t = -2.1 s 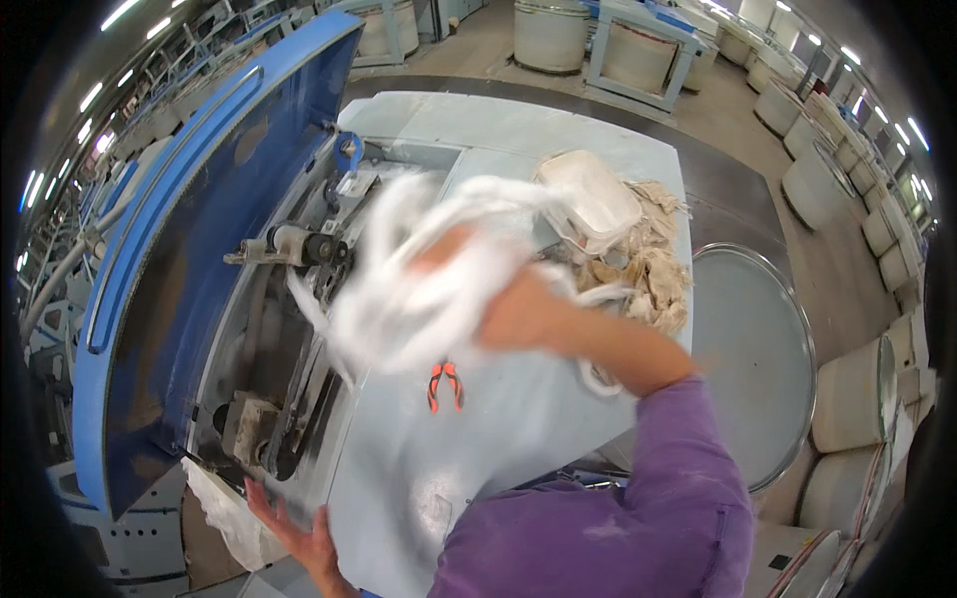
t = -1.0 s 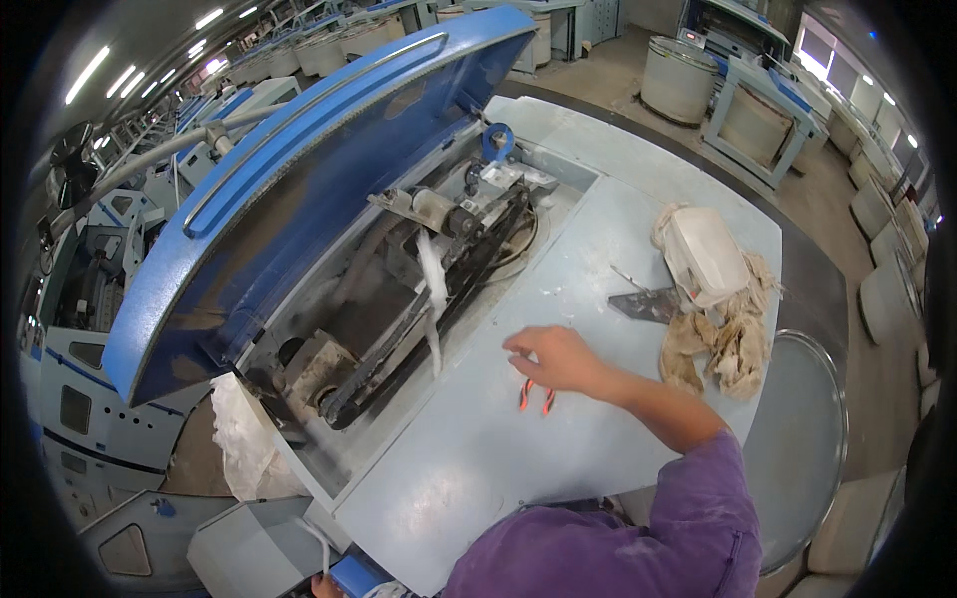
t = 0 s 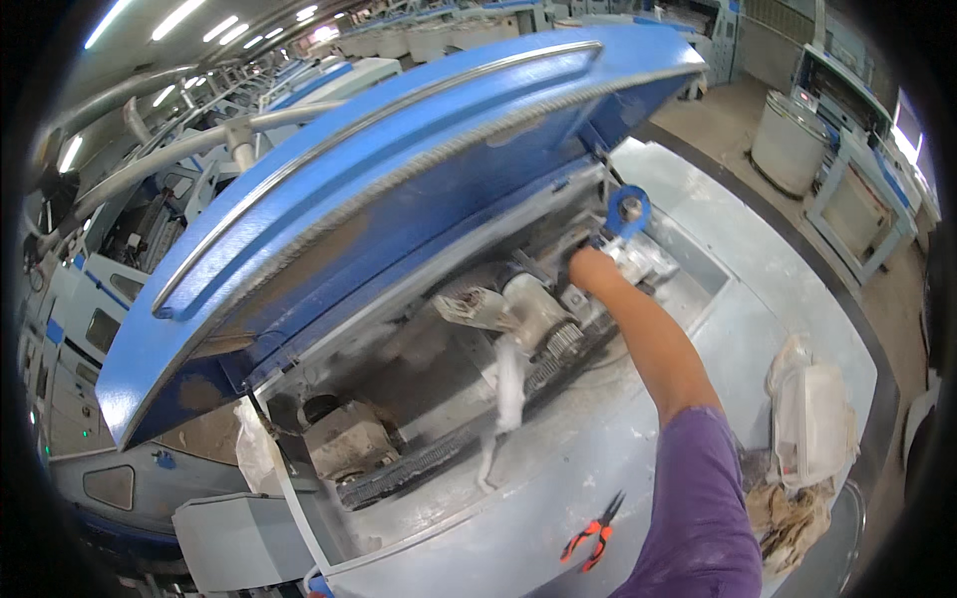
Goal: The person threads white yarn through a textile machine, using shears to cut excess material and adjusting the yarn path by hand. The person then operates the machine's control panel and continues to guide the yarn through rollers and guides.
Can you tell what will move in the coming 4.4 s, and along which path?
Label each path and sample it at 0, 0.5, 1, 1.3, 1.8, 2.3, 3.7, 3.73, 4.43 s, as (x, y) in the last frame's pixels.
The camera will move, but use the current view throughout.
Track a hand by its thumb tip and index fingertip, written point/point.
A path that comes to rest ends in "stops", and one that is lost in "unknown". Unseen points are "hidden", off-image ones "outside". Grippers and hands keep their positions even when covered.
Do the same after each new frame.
left hand: outside/(320, 593) outside outside outside stops
right hand: (580, 274)/(582, 273) (584, 280)/(584, 279) (584, 270)/(588, 271) (587, 263)/(587, 261) (591, 278)/(594, 275) (588, 275)/(590, 278) (597, 263)/(588, 262) (599, 260)/(589, 258) (591, 268)/(594, 269)

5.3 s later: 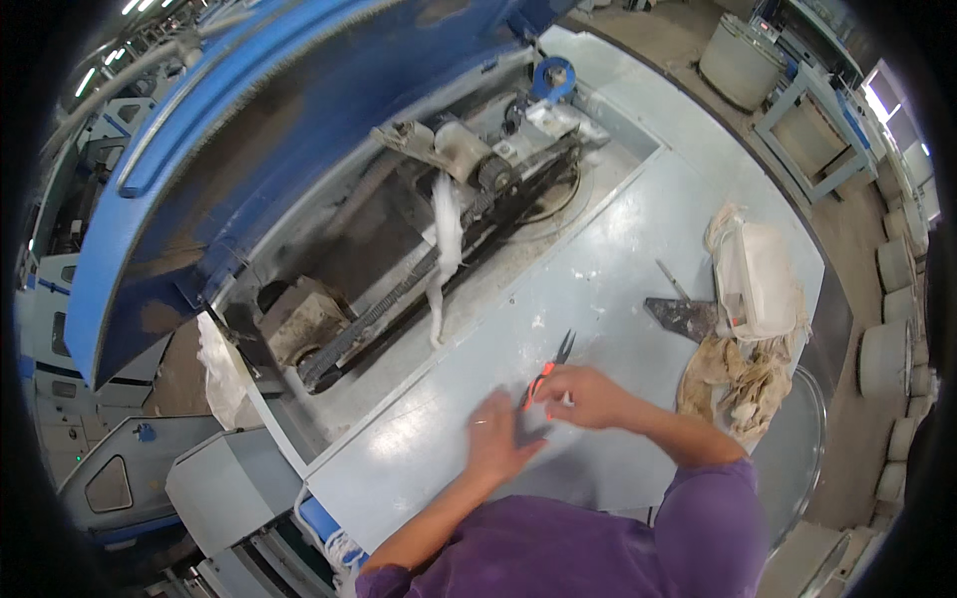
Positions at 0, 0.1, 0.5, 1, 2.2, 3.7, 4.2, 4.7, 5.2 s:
orange-handled pliers: (547, 372) (557, 383) (528, 390) (479, 397) (479, 397) hidden (311, 480) (307, 475) (303, 470)
short strand of white yarn: (447, 247) (447, 247) (445, 244) (420, 277) hidden hidden hidden hidden hidden
hinged metal roller assembly: (456, 152) (456, 152) (456, 152) (456, 152) (499, 125) (522, 151) (520, 151) (545, 143) (517, 151)
left hand: (528, 436)/(504, 397) (552, 426)/(535, 388) (520, 417)/(518, 396) (439, 436)/(408, 400) (321, 493)/(299, 481) (310, 517)/(305, 518) (318, 469)/(318, 478) (297, 593)/(302, 596) (307, 452)/(294, 458)
right hand: (550, 410)/(536, 395) (545, 414)/(530, 386) (475, 267)/(450, 236) (426, 287)/(419, 274) (541, 54)/(569, 45) (579, 112)/(576, 113) (573, 119)/(569, 122) (595, 101)/(587, 103) (578, 130)/(578, 132)

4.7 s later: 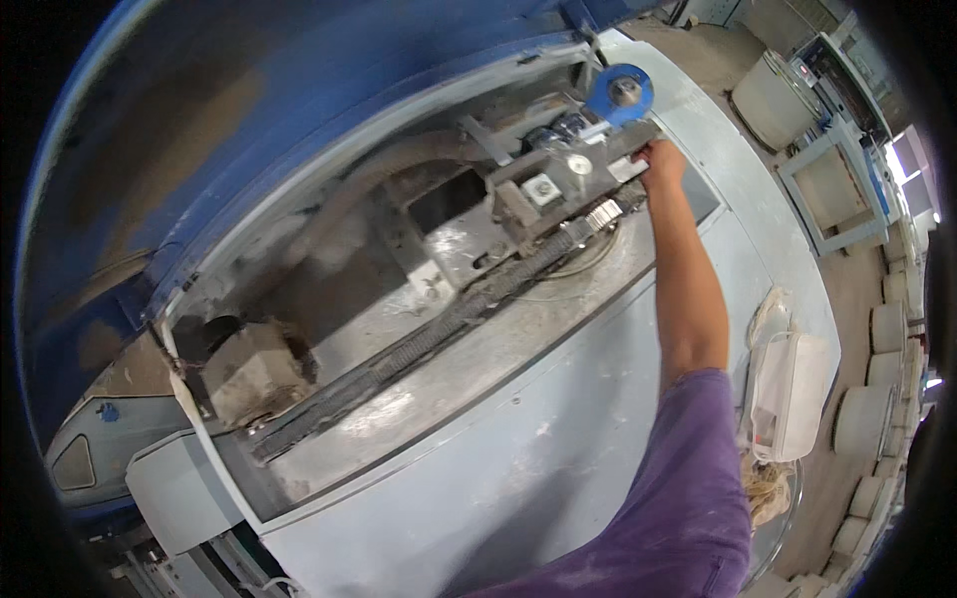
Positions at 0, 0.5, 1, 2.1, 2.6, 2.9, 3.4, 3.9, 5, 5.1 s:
orange-handled pliers: (264, 541) (259, 541) hidden outside outside outside outside outside outside outside
blue hinged machine lid: (239, 105) (239, 105) (239, 105) (164, 162) (180, 200) (191, 222) (210, 258) (314, 369) outside outside
hinged metal roller assembly: (580, 169) (545, 171) (571, 174) (490, 304) hidden hidden hidden hidden hidden hidden
left hand: outside (263, 535)/(248, 541) outside outside outside outside outside outside outside outside
right hand: (653, 130)/(643, 131) (623, 160)/(623, 163) (636, 146)/(630, 151) unknown

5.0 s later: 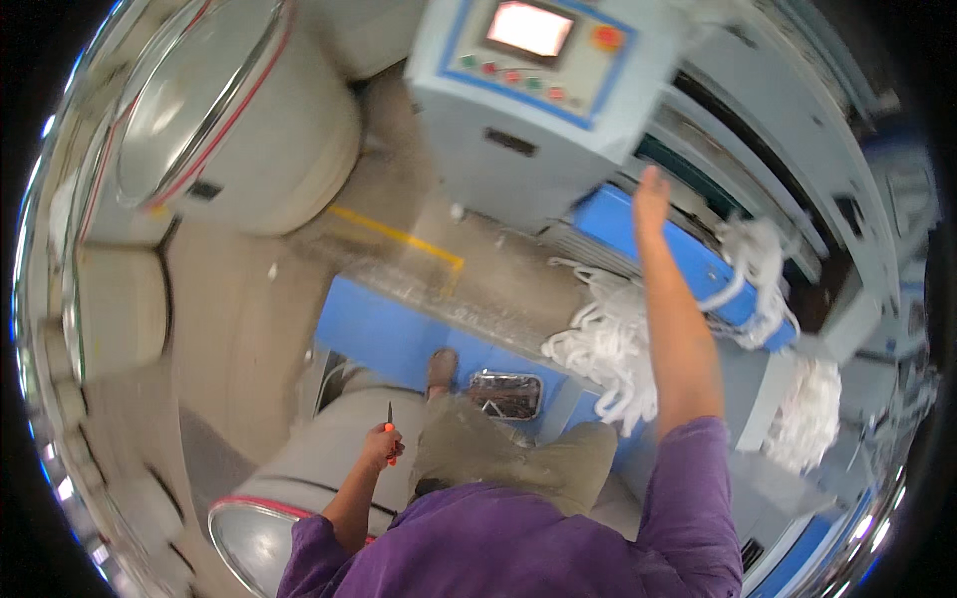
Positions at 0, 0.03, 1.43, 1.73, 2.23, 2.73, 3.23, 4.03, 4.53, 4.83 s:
orange-handled pliers: (390, 434) (387, 441) (311, 558) (313, 559) (313, 559) (312, 557) (299, 546) (292, 544) (299, 528) (298, 523)
left hand: (395, 433)/(394, 432) (393, 442)/(393, 440) (317, 542)/(325, 541) (319, 544)/(327, 542) (318, 544)/(322, 545) (316, 545)/(323, 545) (302, 533)/(307, 535) (297, 532)/(303, 534) (303, 519)/(306, 525) (301, 518)/(305, 525)
right hand: (650, 167)/(657, 179) (648, 158)/(648, 171) (650, 135)/(652, 155) (651, 134)/(654, 154) (647, 132)/(652, 152) (646, 130)/(651, 148) (642, 133)/(648, 150) (642, 122)/(652, 139) unknown

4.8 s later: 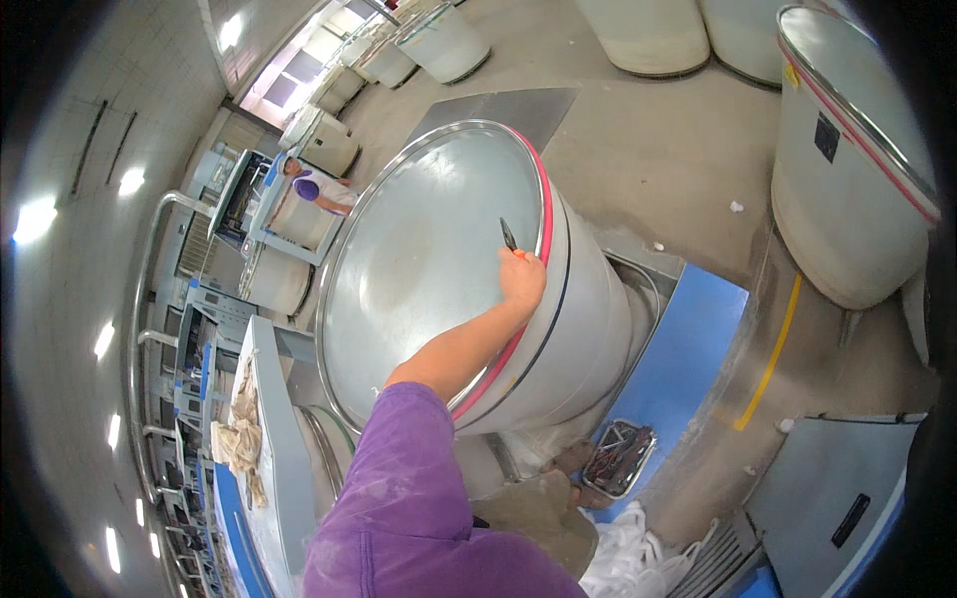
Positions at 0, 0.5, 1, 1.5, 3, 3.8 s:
orange-handled pliers: (516, 248) (499, 246) (497, 248) (499, 259) (499, 245) (744, 396)
left hand: (525, 255)/(513, 255) (504, 251)/(495, 250) (503, 251)/(492, 250) (501, 262)/(490, 262) (500, 248)/(489, 250) (708, 393)/(719, 383)

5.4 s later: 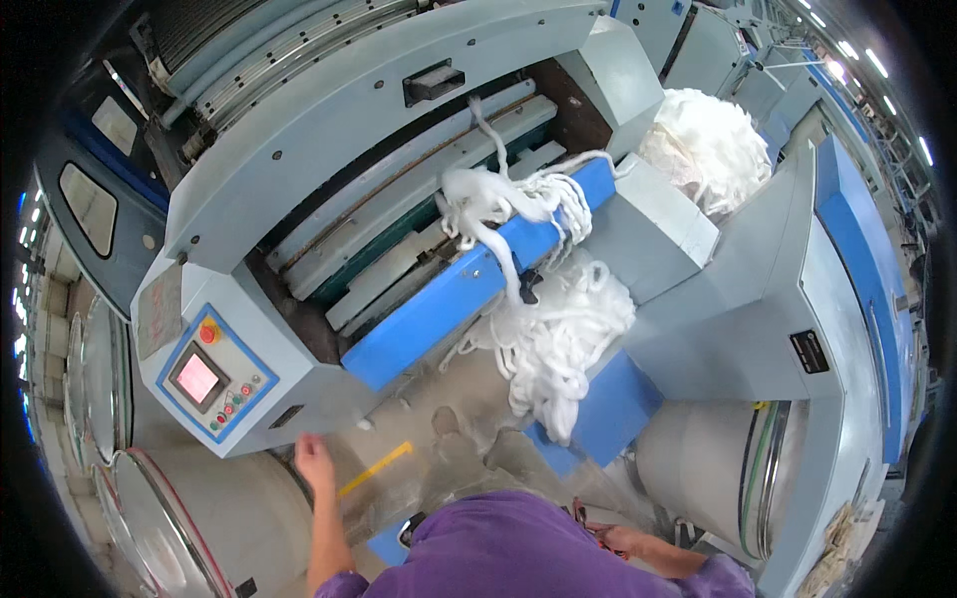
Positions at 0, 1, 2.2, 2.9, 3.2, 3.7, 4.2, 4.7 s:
tangled bundle of white yarn: (516, 205) (516, 205) (509, 208) (623, 263) (578, 313) stops
orange-handled pliers: (595, 531) (507, 450) (534, 349) stops
left hand: (316, 441)/(315, 437) (262, 379)/(237, 379) (244, 396)/(225, 402) (243, 400)/(224, 411) (238, 401)/(218, 415) (222, 414)/(212, 433) (215, 435)/(213, 441) (301, 437)/(297, 442)
right hand: (593, 537)/(583, 525) (509, 438)/(519, 444) (477, 205)/(492, 174) (672, 251)/(678, 237) (561, 220)/(572, 202) (567, 241)/(575, 228) (593, 348)/(595, 352) (529, 332)/(543, 324)

